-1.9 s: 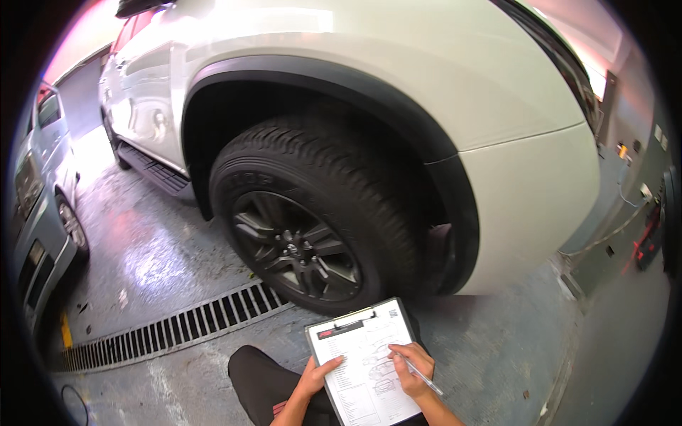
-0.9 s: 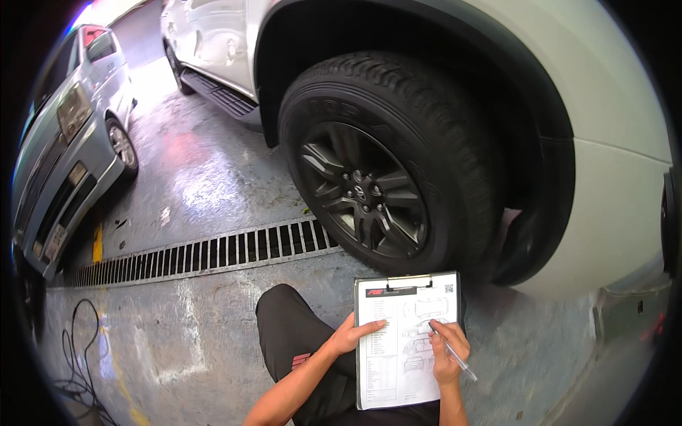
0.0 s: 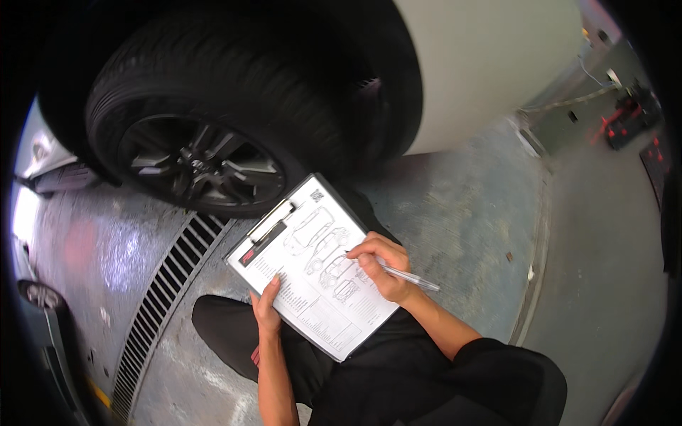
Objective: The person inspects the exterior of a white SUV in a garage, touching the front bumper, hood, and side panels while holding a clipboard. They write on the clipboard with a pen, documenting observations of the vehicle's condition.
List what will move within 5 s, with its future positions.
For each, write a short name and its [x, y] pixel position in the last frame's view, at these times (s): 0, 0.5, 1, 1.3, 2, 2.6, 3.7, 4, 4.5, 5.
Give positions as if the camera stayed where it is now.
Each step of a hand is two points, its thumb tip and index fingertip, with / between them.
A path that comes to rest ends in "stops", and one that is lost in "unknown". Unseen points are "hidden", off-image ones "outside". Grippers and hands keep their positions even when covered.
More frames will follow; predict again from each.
clear ballpoint pen: [396, 273] [401, 257] [384, 254] [402, 241] [406, 254] [400, 272] [395, 277] [396, 277] [397, 275] [400, 273]
left hand: [274, 281]/[274, 267] [293, 271]/[296, 252] [296, 267]/[299, 248] [298, 268]/[298, 254] [284, 279]/[287, 265] [284, 279]/[286, 268] [284, 279]/[287, 269] [283, 279]/[286, 268] [284, 279]/[286, 267] [289, 278]/[291, 266]
right hand: [362, 257]/[354, 255] [378, 239]/[359, 242] [356, 243]/[355, 233] [366, 246]/[361, 243] [383, 240]/[382, 227] [368, 267]/[365, 263] [367, 269]/[364, 265] [367, 269]/[366, 266] [368, 267]/[367, 264] [374, 264]/[369, 260]

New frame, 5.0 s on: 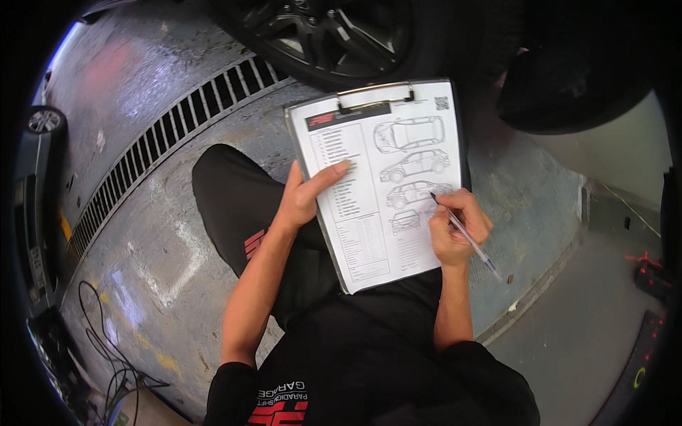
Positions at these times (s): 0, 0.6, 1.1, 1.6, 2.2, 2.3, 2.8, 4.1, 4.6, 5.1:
clipboard with inspection form: [382, 183] [376, 180] [379, 177] [384, 177] [223, 178] [203, 186] [217, 250] [36, 197] hidden hidden
clear ballpoint pen: [466, 236] [465, 235] [467, 235] [477, 220] [352, 92] [339, 106] [330, 176] [187, 185] hidden hidden
left hand: [343, 167]/[349, 154] [338, 166]/[343, 153] [339, 164]/[345, 152] [366, 200]/[374, 173] [233, 217]/[229, 204] [215, 223]/[216, 213] [225, 288]/[223, 287] unknown
right hand: [443, 209]/[444, 201] [441, 206]/[444, 203] [441, 205]/[444, 203] [477, 173]/[464, 161] [317, 82]/[308, 69] [306, 99]/[297, 85] [289, 172]/[295, 164] [175, 188]/[195, 161] [118, 137]/[135, 128] [105, 89]/[114, 89]

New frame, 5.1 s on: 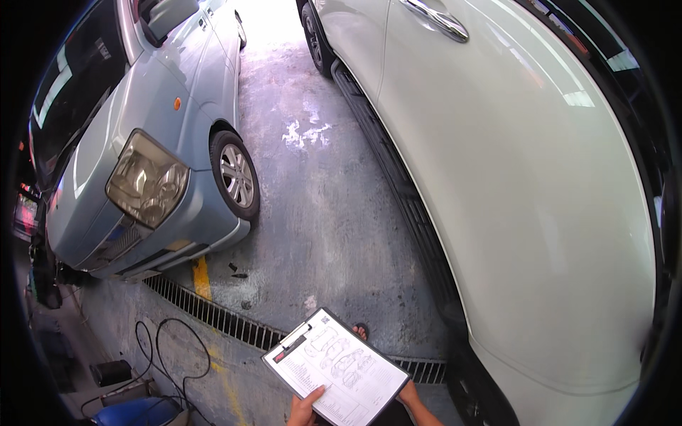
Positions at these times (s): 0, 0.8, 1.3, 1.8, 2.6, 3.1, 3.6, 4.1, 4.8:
clipboard with inspection form: [336, 370] [301, 197] [319, 147] [331, 141] [338, 155] [342, 145] [350, 128] [350, 116] [349, 110]
clear ballpoint pen: hidden [404, 205] [348, 109] [343, 125] [355, 139] [361, 128] [370, 105] [373, 91] [372, 81]
left hand: [323, 389]/[316, 377] [287, 207]/[288, 207] [311, 148]/[310, 153] [320, 144]/[323, 145] [327, 152]/[328, 153] [329, 140]/[330, 143] [334, 121]/[336, 127] [334, 109]/[337, 117] [331, 103]/[334, 111]
right hand: [394, 378]/[393, 372] [399, 188]/[388, 195] [337, 106]/[336, 103] [334, 122]/[333, 116] [344, 134]/[344, 127] [349, 122]/[348, 117] [356, 101]/[355, 95] [358, 86]/[357, 81] [359, 76]/[357, 71]

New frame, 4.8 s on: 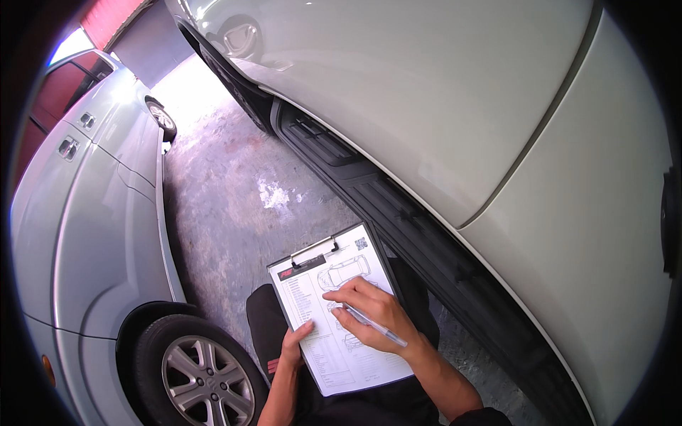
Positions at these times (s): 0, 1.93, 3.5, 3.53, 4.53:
clipboard with inspection form: [341, 310] [215, 230] [289, 251] [291, 251] [306, 254]
clear ballpoint pen: [373, 325] hidden [529, 385] [532, 386] [454, 359]
left hand: [309, 325]/[318, 308] [163, 257]/[196, 230] [245, 282]/[272, 279] [245, 283]/[272, 279] [245, 294]/[273, 286]
right hand: [340, 312]/[331, 296] [403, 417]/[415, 425] [547, 377]/[538, 353] [551, 374]/[542, 350] [449, 348]/[457, 339]

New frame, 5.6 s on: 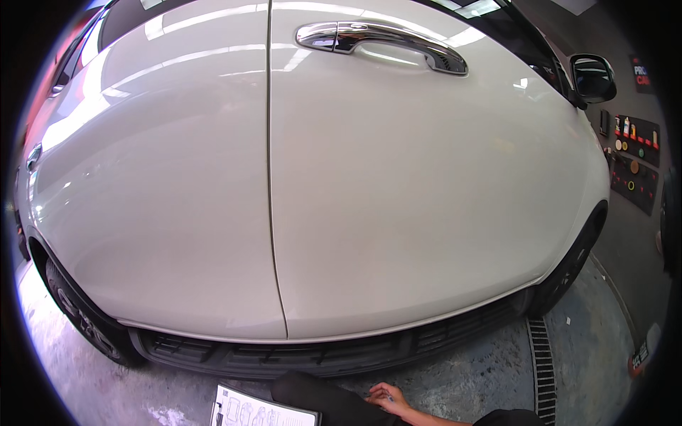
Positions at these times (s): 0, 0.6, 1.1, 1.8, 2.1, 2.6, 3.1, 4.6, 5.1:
clipboard with inspection form: [264, 412] [262, 417] [271, 419] [294, 425] [294, 424] outside outside stops
clear ballpoint pen: [387, 397] [393, 406] [388, 397] [356, 388] [321, 398] [321, 379] [321, 396] [328, 411] [330, 411]
right hand: [369, 394]/[365, 392] [372, 409]/[369, 409] [367, 398]/[366, 396] [326, 386]/[317, 384] [293, 404]/[285, 402] [305, 389]/[299, 388] [302, 408]/[298, 406] [307, 420]/[303, 417] [307, 419]/[304, 416]

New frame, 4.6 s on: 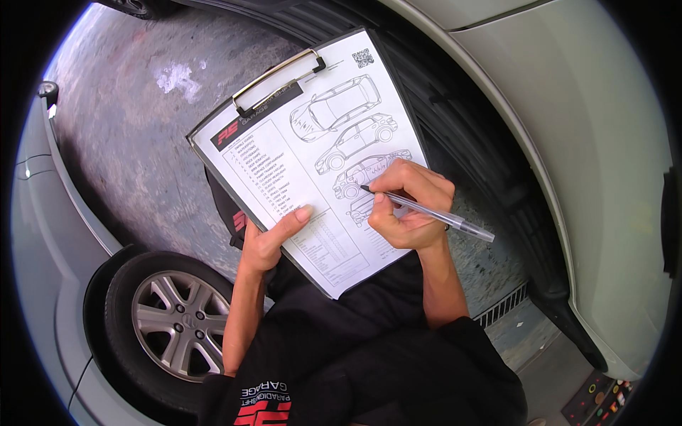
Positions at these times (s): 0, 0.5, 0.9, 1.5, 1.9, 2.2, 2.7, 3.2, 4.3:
clipboard with inspection form: [320, 162] [318, 160] [314, 158] [315, 157] [316, 158] [318, 160] [316, 163] [346, 168] [273, 189]
clear ballpoint pen: [428, 212] [430, 213] [425, 216] [422, 219] [424, 219] [426, 219] [440, 194] [446, 167] [319, 222]
left hand: [307, 213]/[304, 187] [304, 215]/[303, 189] [296, 215]/[295, 190] [297, 214]/[295, 193] [297, 214]/[295, 192] [297, 214]/[297, 191] [309, 212]/[311, 192] [328, 211]/[329, 176] [262, 230]/[266, 192]
right hand: [381, 191]/[382, 184] [382, 191]/[384, 184] [380, 191]/[384, 185] [381, 189]/[384, 185] [382, 191]/[386, 186] [383, 191]/[387, 189] [404, 165]/[401, 151] [403, 152]/[391, 156] [266, 212]/[262, 198]

